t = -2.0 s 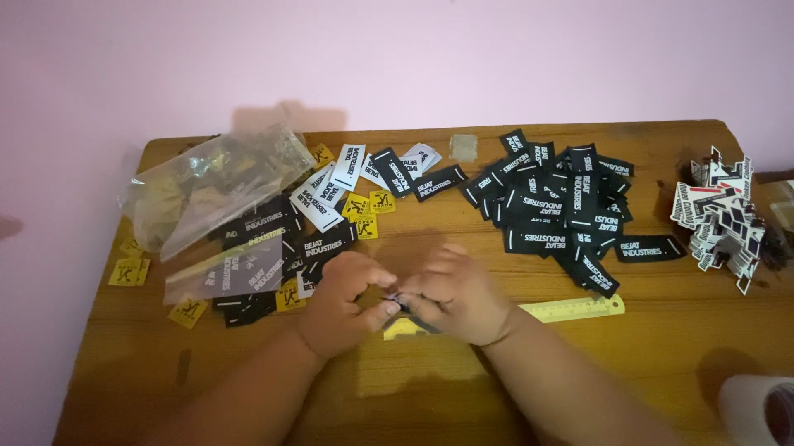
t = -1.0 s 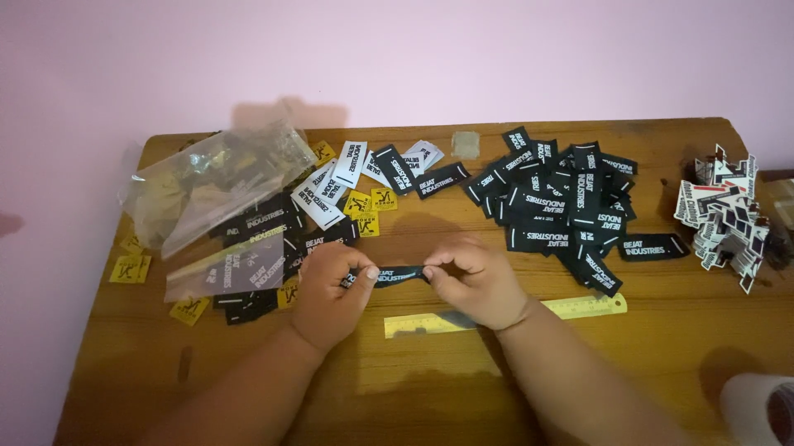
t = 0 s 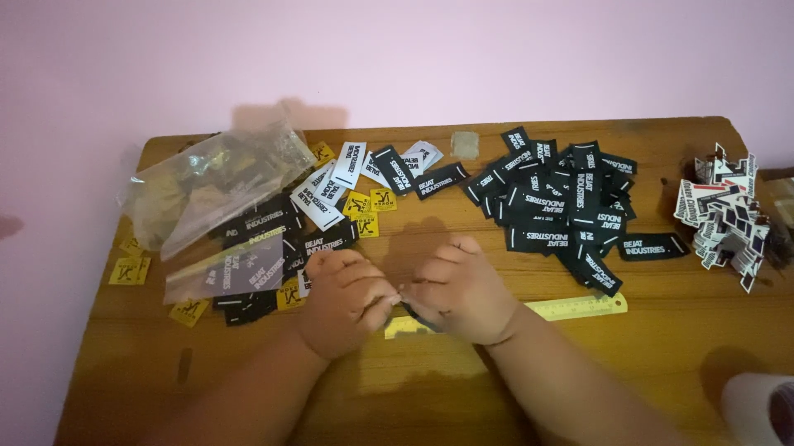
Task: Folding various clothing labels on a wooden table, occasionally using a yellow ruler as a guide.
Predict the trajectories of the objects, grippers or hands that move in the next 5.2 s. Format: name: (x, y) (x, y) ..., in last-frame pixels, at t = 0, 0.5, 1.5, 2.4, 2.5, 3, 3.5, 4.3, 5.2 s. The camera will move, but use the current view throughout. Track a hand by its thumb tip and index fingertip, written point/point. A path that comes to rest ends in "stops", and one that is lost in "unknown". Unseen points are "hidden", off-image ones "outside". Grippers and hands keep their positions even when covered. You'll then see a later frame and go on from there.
black woven label with white text: (407, 305) (407, 306) (401, 294) (389, 277) (387, 276) (399, 295) (397, 290) (399, 282) (397, 281)
left hand: (396, 295)/(392, 290) (398, 299)/(395, 288) (394, 297)/(392, 279) (365, 271)/(368, 272) (356, 266)/(361, 270) (397, 301)/(397, 285) (394, 292)/(388, 288) (391, 286)/(382, 280) (361, 267)/(368, 276)
right hand: (402, 286)/(413, 296) (401, 289)/(411, 292) (405, 294)/(407, 293) (414, 279)/(418, 280) (414, 280)/(420, 280) (403, 296)/(407, 293) (408, 288)/(402, 288) (410, 284)/(405, 279) (422, 276)/(422, 277)

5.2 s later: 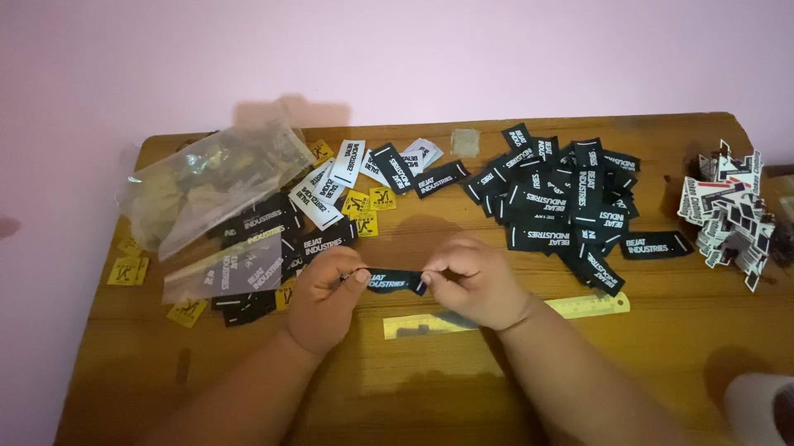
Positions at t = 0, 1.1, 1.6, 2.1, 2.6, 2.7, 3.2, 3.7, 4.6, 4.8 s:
black woven label with white text: (396, 281) (401, 290) (417, 247) (436, 218) (425, 234) (414, 250) hidden hidden hidden hidden
black woven label with white text: (254, 221) (254, 221) (254, 221) (254, 221) (259, 223) (263, 226) (302, 209) (384, 274) (397, 270) (396, 282)
left hand: (359, 267)/(367, 276) (396, 298)/(389, 289) (353, 254)/(352, 239) (350, 260)/(333, 229) (349, 256)/(326, 217) (347, 250)/(324, 213) (310, 239)/(296, 216) (364, 276)/(359, 254) (386, 291)/(375, 295) (391, 305)/(374, 300)
right hand: (422, 275)/(422, 277) (405, 292)/(392, 284) (450, 239)/(449, 230) (469, 218)/(474, 205) (429, 244)/(426, 224) (421, 270)/(414, 242) (490, 215)/(533, 187) (404, 301)/(395, 247) (409, 286)/(407, 250) (407, 287)/(405, 270)

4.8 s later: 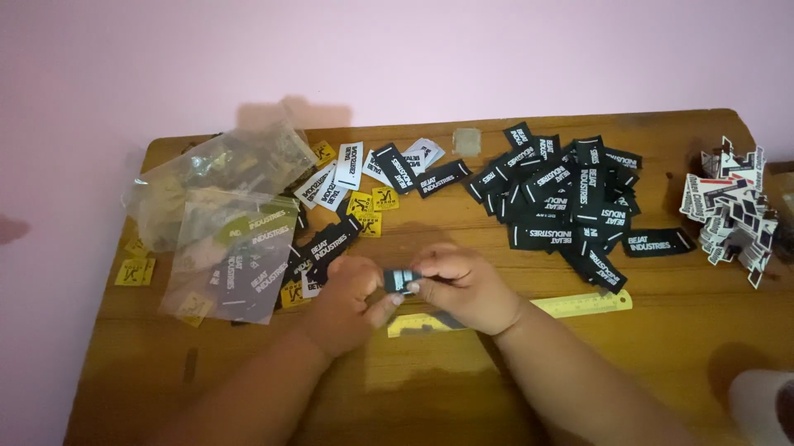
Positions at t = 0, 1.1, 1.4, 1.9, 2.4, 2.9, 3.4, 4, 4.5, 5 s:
black woven label with white text: (398, 281) (408, 279) (416, 284) (406, 281) (406, 276) (416, 281) (418, 287) stops
left hand: (394, 304)/(377, 299) (387, 284)/(391, 273) (393, 298)/(399, 294) (393, 294)/(394, 281) (385, 282)/(386, 273) (393, 297)/(390, 280) (390, 292)/(390, 280) (389, 298)/(393, 290) stops
right hand: (409, 286)/(407, 269) (422, 276)/(413, 262) (428, 278)/(422, 276) (420, 291)/(431, 285) (424, 280)/(428, 272) (444, 294)/(437, 285) (449, 303)/(432, 268) (455, 299)/(431, 254) (456, 306)/(434, 254) (455, 306)/(432, 254)

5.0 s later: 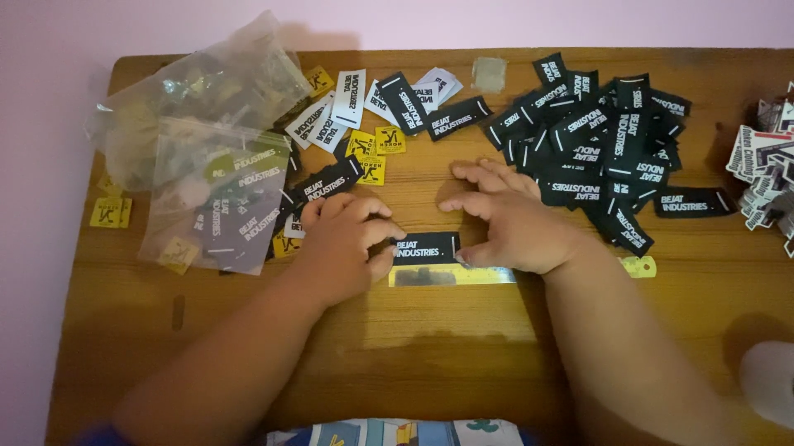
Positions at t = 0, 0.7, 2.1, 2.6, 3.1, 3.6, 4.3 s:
black woven label with white text: (424, 248) (423, 248) (414, 252) (414, 246) (422, 240) (421, 239) (423, 232)
left hand: (390, 252)/(396, 238) (399, 252)/(391, 236) (412, 258)/(412, 248) (404, 248)/(402, 249) (404, 242)/(401, 241) (397, 242)/(396, 237) (398, 234)/(399, 236)
right hand: (465, 265)/(443, 206) (462, 267)/(438, 210) (417, 251)/(427, 251) (428, 240)/(434, 238) (442, 235)/(451, 235) (443, 225)/(433, 219) (449, 216)/(449, 208)

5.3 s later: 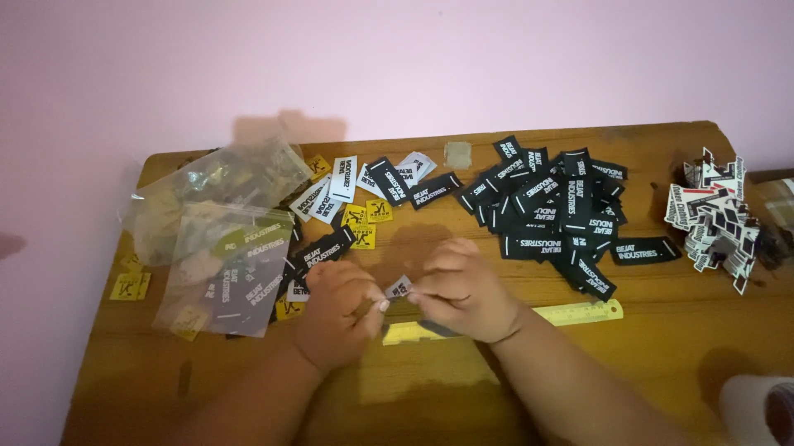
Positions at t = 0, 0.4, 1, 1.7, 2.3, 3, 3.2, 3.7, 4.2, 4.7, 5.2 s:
black woven label with white text: (398, 289) (400, 291) (398, 304) (402, 280) (403, 275) (392, 288) (396, 285) (400, 294) (400, 311) (401, 289) (399, 298)
left hand: (374, 305)/(377, 316) (382, 301)/(379, 312) (391, 305)/(389, 313) (374, 283)/(373, 291) (365, 277)/(368, 286) (391, 308)/(390, 302) (392, 306)/(389, 306) (387, 301)/(381, 297) (392, 309)/(389, 309) (379, 292)/(376, 292) (391, 308)/(390, 302)
right hand: (407, 298)/(413, 295) (410, 292)/(408, 291) (406, 308)/(404, 307) (431, 277)/(430, 271) (423, 286)/(427, 280) (400, 302)/(413, 305) (404, 302)/(406, 301) (412, 289)/(410, 289) (405, 306)/(398, 304) (423, 284)/(427, 282) (407, 301)/(409, 298)

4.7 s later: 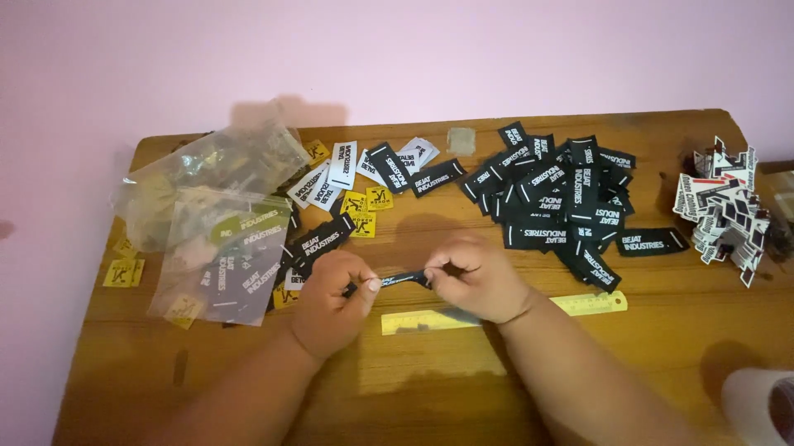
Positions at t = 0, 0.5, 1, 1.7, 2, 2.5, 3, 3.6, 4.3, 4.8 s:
black woven label with white text: (402, 279) (399, 289) (395, 296) (392, 302) (393, 294) (400, 300) (388, 284) (402, 300) (397, 278) (396, 281)
left hand: (379, 282)/(375, 282) (391, 298)/(390, 292) (389, 291)/(387, 291) (388, 296)/(382, 300) (384, 291)/(382, 291) (399, 299)/(397, 294) (365, 278)/(365, 278) (396, 299)/(398, 286) (390, 285)/(387, 286) (388, 293)/(385, 295)
right hand: (424, 275)/(429, 272) (408, 291)/(410, 288) (407, 283)/(404, 281) (406, 291)/(404, 293) (408, 290)/(405, 281) (401, 294)/(399, 295) (409, 284)/(412, 282) (402, 292)/(410, 293) (406, 286)/(409, 283) (412, 288)/(407, 291)

